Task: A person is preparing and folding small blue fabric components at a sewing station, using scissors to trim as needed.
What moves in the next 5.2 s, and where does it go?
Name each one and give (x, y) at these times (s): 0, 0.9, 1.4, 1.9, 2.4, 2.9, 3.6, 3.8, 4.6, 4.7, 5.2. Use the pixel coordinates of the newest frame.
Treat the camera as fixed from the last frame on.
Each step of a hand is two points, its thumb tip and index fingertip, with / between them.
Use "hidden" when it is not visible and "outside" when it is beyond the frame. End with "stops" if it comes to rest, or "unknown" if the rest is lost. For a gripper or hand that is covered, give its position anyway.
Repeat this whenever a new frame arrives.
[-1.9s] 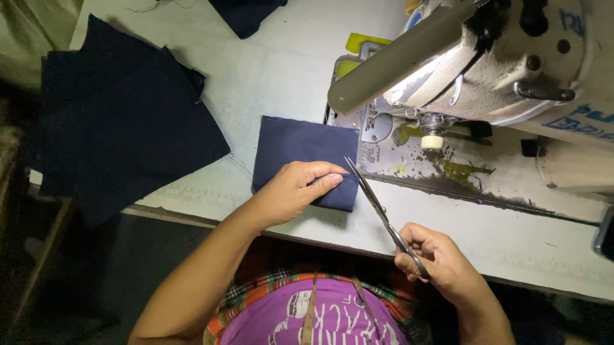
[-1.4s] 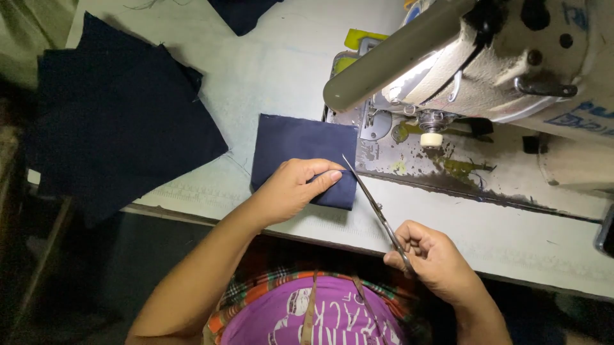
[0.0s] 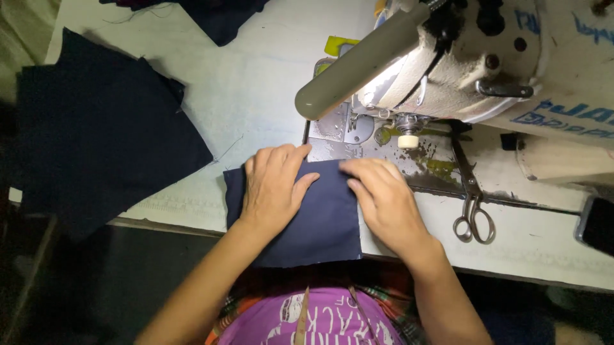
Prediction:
metal tailor scissors: (470, 189) (470, 189) (470, 189) (470, 189) (474, 225) (481, 206) (482, 196) stops
small sewn navy fabric flap: (296, 213) (306, 213) (305, 211) (324, 222) (299, 191) (292, 186) (303, 202) (302, 202) (313, 205) (334, 206) (508, 280)
rectangular navy fabric panel: (117, 149) (117, 149) (117, 149) (117, 149) (117, 149) (117, 149) (117, 149) (117, 149) (117, 149) (116, 150) (282, 210)
left hand: (316, 176)/(310, 152) (307, 173)/(312, 174) (339, 222)/(341, 196) (277, 212)/(277, 172) (341, 264)/(360, 222) (318, 199)/(338, 179) (337, 183)/(332, 170) (338, 180)/(339, 162) (229, 191)/(232, 164) (184, 200)/(173, 169) (312, 206)/(332, 190)
right hand: (347, 184)/(341, 169) (364, 189)/(352, 189) (370, 181)/(367, 171) (459, 218)/(454, 210) (470, 270)/(481, 259) (488, 243)/(485, 229) (356, 181)/(355, 168) (356, 183)/(359, 166) (375, 205)/(374, 196) (400, 210)/(395, 196) (534, 254)/(545, 241)

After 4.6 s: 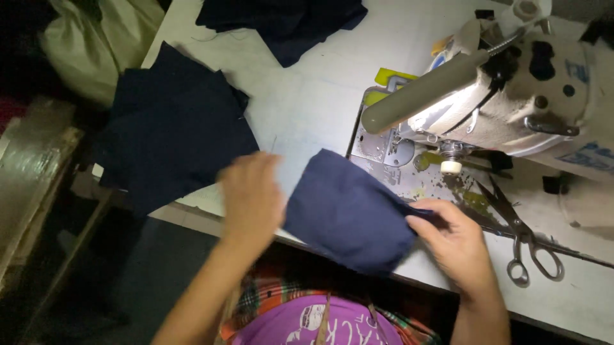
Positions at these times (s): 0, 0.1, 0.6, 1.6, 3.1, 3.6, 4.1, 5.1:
small sewn navy fabric flap: (353, 213) (373, 216) (546, 314) (336, 196) (337, 194) (340, 195) (360, 217) (389, 267)
rectangular navy fabric panel: (180, 144) (187, 141) (320, 215) (329, 239) (328, 258) (312, 254) (217, 138) (209, 136)
left hand: (281, 187)/(288, 163) (240, 190)/(237, 161) (352, 213)/(373, 200) (300, 169)/(291, 142) (299, 219)/(282, 167) (267, 233)/(253, 221) (251, 125)/(246, 98) (372, 266)/(392, 241)
right hand: (413, 220)/(413, 212) (439, 228)/(434, 214) (577, 290)/(590, 279) (398, 179)/(417, 169) (386, 215)/(413, 164) (395, 211)/(414, 171) (414, 207)/(414, 191) (422, 298)/(411, 259)

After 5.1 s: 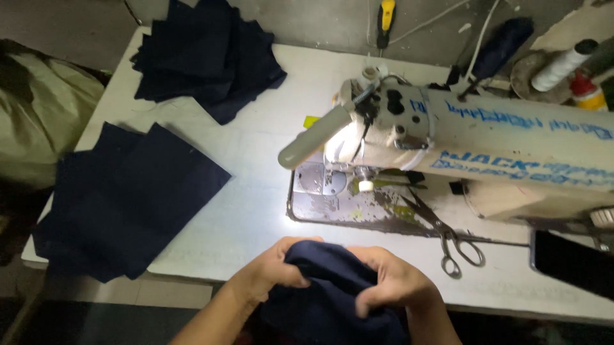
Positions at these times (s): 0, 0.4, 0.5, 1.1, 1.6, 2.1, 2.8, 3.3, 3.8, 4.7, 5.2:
small sewn navy fabric flap: (328, 286) (333, 270) (330, 271) (341, 278) (317, 243) (301, 261) (299, 255) (301, 259) (299, 283) (305, 281) (315, 283)
left hand: (310, 286)/(328, 262) (321, 306)/(327, 270) (315, 288)/(336, 274) (352, 327)/(363, 273) (318, 227)/(332, 220) (300, 230)/(304, 214) (298, 231)/(304, 215) (270, 294)/(287, 250) (307, 273)/(300, 243) (284, 334)/(305, 303) (316, 335)/(322, 306)
right hand: (359, 307)/(349, 275) (356, 251)/(360, 253) (354, 245)/(354, 246) (342, 237)/(344, 233) (317, 267)/(318, 291) (289, 292)/(288, 302) (294, 293)/(305, 302) (343, 246)/(338, 237) (301, 267)/(299, 238) (327, 241)/(327, 242) (325, 233)/(326, 237)

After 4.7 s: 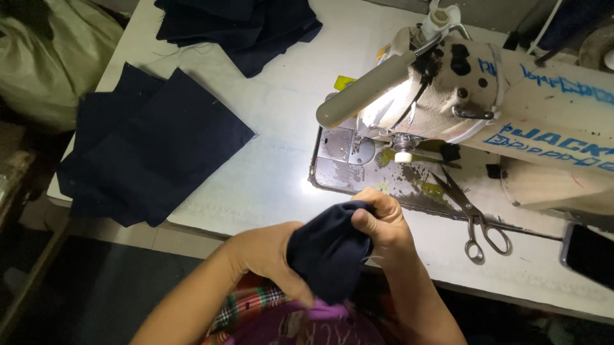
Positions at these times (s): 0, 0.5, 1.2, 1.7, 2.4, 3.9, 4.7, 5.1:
small sewn navy fabric flap: (329, 251) (341, 254) (329, 215) (314, 216) (304, 220) (319, 191) (319, 203) (328, 223)
left hand: (306, 302)/(328, 273) (340, 307)/(346, 279) (328, 229)/(326, 214) (322, 193)/(323, 185) (308, 195)/(306, 167) (274, 198)/(278, 187) (307, 175)/(302, 158) (322, 185)/(311, 163)
right hand: (356, 213)/(355, 214) (356, 205)/(354, 209) (346, 198)/(346, 200) (282, 248)/(312, 267) (301, 264)/(292, 259) (381, 208)/(368, 203) (351, 204)/(338, 208) (360, 258)/(356, 261)

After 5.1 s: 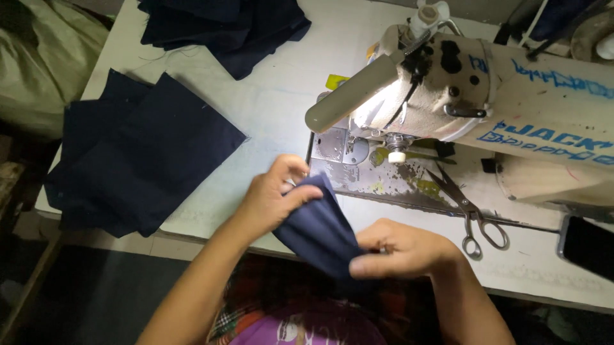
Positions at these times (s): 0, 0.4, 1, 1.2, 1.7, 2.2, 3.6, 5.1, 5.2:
small sewn navy fabric flap: (321, 230) (318, 208) (323, 192) (311, 190) (293, 211) (300, 232) (323, 203) (328, 269) (329, 301)
left hand: (314, 192)/(303, 169) (302, 180)/(283, 189) (292, 209)/(276, 172) (321, 247)/(320, 235) (321, 279)/(321, 252) (286, 197)/(290, 185) (327, 215)/(334, 187) (273, 267)/(291, 262) (283, 246)/(286, 236)
right hand: (355, 266)/(351, 268) (339, 255)/(334, 244) (364, 198)/(349, 204) (361, 224)/(327, 195) (369, 207)/(364, 195) (336, 205)/(332, 201) (340, 208)/(345, 177) (396, 286)/(372, 268) (393, 259)/(387, 250)

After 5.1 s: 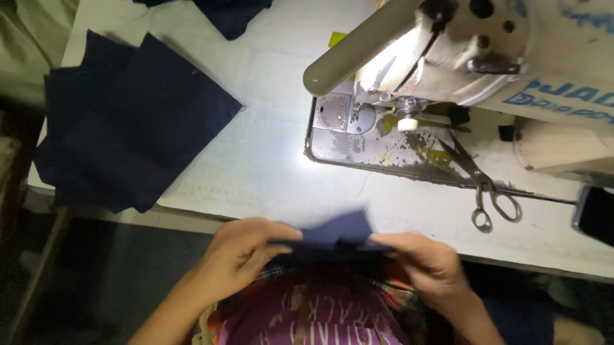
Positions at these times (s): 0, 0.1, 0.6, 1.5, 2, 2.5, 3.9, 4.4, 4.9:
small sewn navy fabric flap: (333, 240) (334, 271) (330, 205) (329, 202) (336, 210) stops
left hand: (276, 238)/(295, 233) (286, 216)/(290, 206) (318, 188)/(321, 179) (321, 189)/(320, 164) (314, 196)/(328, 168) stops
right hand: (403, 256)/(379, 239) (401, 229)/(394, 220) (350, 172)/(343, 162) (330, 165)/(331, 167) (337, 176)/(338, 174) (343, 177)/(339, 174) (334, 202)/(338, 199) (336, 175)/(333, 177) (334, 180)/(338, 171)

